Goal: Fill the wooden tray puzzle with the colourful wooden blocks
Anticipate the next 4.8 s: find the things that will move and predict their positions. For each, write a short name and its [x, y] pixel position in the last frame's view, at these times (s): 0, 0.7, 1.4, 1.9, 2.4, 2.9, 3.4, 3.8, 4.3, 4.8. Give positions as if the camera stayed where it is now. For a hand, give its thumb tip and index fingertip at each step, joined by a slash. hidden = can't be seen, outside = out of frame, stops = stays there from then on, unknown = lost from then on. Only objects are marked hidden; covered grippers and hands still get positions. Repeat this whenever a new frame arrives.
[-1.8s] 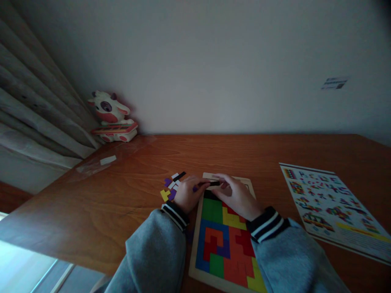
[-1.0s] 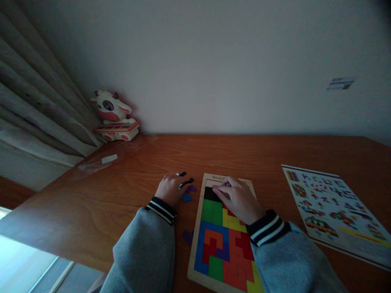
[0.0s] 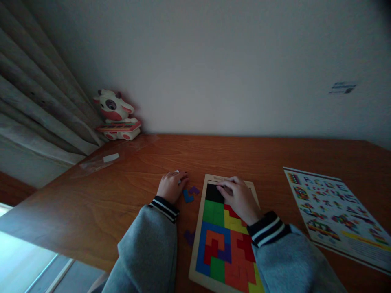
black bar block: [183, 177] [187, 180] [215, 183] stops
purple U-shaped block: [189, 238] [189, 238] [189, 238] [189, 238] [189, 238] [189, 238] [189, 238] [195, 229] [184, 203] hidden
left hand: [187, 178]/[188, 175] [189, 180]/[193, 178] [211, 191]/[217, 188] [217, 201]/[219, 196] [216, 199]/[217, 195] [206, 194]/[209, 190] [184, 218]/[184, 176] [193, 237]/[192, 188] [183, 203]/[174, 171] [192, 201]/[197, 188]
right hand: [219, 186]/[217, 186] [219, 186]/[216, 186] [220, 182]/[216, 180] [220, 188]/[214, 182] [227, 185]/[221, 181] [232, 185]/[228, 185] [267, 192]/[262, 191] [260, 198]/[256, 190] [256, 200]/[254, 188] [253, 199]/[252, 187]

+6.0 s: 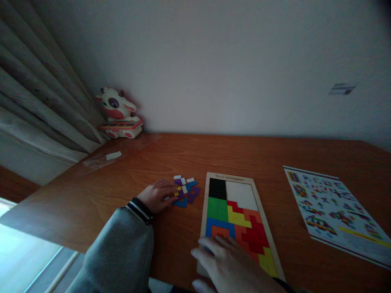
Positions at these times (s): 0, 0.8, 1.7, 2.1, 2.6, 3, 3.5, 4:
left hand: [177, 198]/[180, 192] [180, 198]/[182, 189] [182, 197]/[182, 188] [181, 198]/[183, 187] [179, 195]/[182, 188] [175, 192]/[179, 188] [178, 193]/[180, 190] [179, 192]/[179, 184]
right hand: [196, 289]/[192, 260] [200, 279]/[194, 256] [199, 268]/[193, 252] [198, 268]/[193, 253] [200, 268]/[195, 253] [199, 266]/[195, 250] [205, 263]/[200, 247] [213, 256]/[206, 242]

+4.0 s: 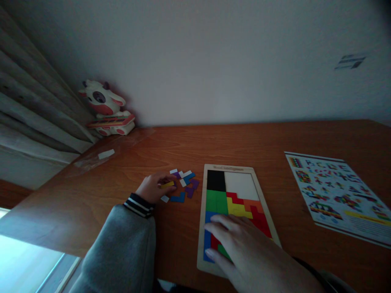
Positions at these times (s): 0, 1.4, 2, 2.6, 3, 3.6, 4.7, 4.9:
yellow T-shaped block: [168, 184] [233, 208] [233, 187] [243, 195] stops
small purple block: hidden [216, 195] [205, 187] [214, 193] [215, 195] [223, 194] [253, 193] [252, 193]
left hand: [175, 187]/[175, 178] [212, 193]/[207, 191] [202, 182]/[201, 182] [213, 187]/[212, 191] [214, 189]/[212, 190] [222, 197]/[217, 194] [233, 220]/[232, 214] [232, 218]/[230, 212]
right hand: [212, 252]/[204, 237] [209, 202]/[206, 199] [238, 187]/[235, 187] [241, 189]/[240, 188] [245, 185]/[243, 187] [228, 195]/[225, 195] [248, 192]/[244, 191] [245, 193]/[241, 192]

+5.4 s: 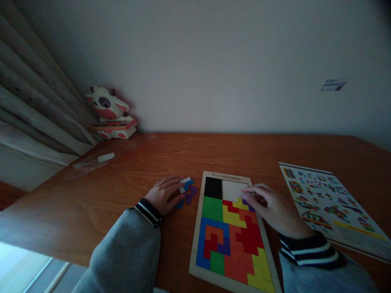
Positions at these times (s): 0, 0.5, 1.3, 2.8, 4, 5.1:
blue L-shaped block: [188, 184] [185, 183] [182, 187] [182, 187] [230, 190] [227, 198]
left hand: [183, 195]/[186, 184] [178, 194]/[188, 186] [183, 192]/[187, 185] [181, 189]/[185, 183] [208, 203]/[211, 196] [176, 207]/[179, 196]
right hand: [245, 195]/[241, 194] [247, 194]/[243, 194] [246, 195]/[243, 194] [246, 194]/[243, 195] [237, 191]/[232, 190] [238, 188]/[235, 190]

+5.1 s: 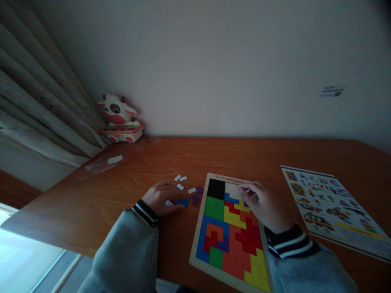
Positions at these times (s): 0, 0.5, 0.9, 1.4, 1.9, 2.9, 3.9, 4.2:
blue L-shaped block: [183, 203] [188, 200] [187, 201] [217, 194] [231, 196] [242, 195] [247, 203] [247, 203]
left hand: [182, 207]/[185, 196] [185, 201]/[192, 199] [183, 202]/[195, 195] [220, 197]/[220, 193] [231, 200]/[230, 197] [214, 202]/[218, 200] [213, 203]/[218, 202] [197, 196]/[196, 183]
right hand: [241, 189]/[239, 191] [260, 184]/[257, 182] [258, 184]/[255, 183] [249, 186]/[245, 185] [235, 197]/[232, 191] [245, 190]/[241, 189] [251, 194]/[247, 190] [251, 197]/[244, 187]

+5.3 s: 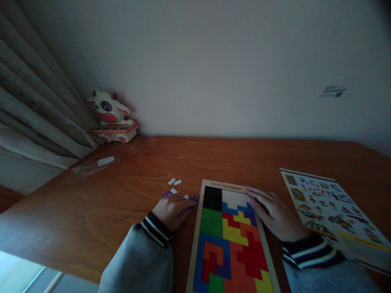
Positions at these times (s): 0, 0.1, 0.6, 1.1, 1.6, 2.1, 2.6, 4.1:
purple zigzag block: [195, 199] [194, 199] [191, 200] [190, 198] [241, 189] [241, 188] [234, 194] [228, 204]
left hand: [190, 207]/[196, 204] [189, 208]/[194, 200] [187, 207]/[190, 207] [188, 207]/[188, 204] [187, 204]/[191, 204] [187, 204]/[197, 201] [194, 202]/[202, 201] [215, 206]/[216, 202]
right hand: [249, 200]/[243, 192] [250, 199]/[244, 192] [197, 204]/[192, 198] [189, 209]/[189, 200] [240, 191]/[241, 191] [244, 190]/[243, 187] [235, 194]/[233, 189] [234, 197]/[228, 195]

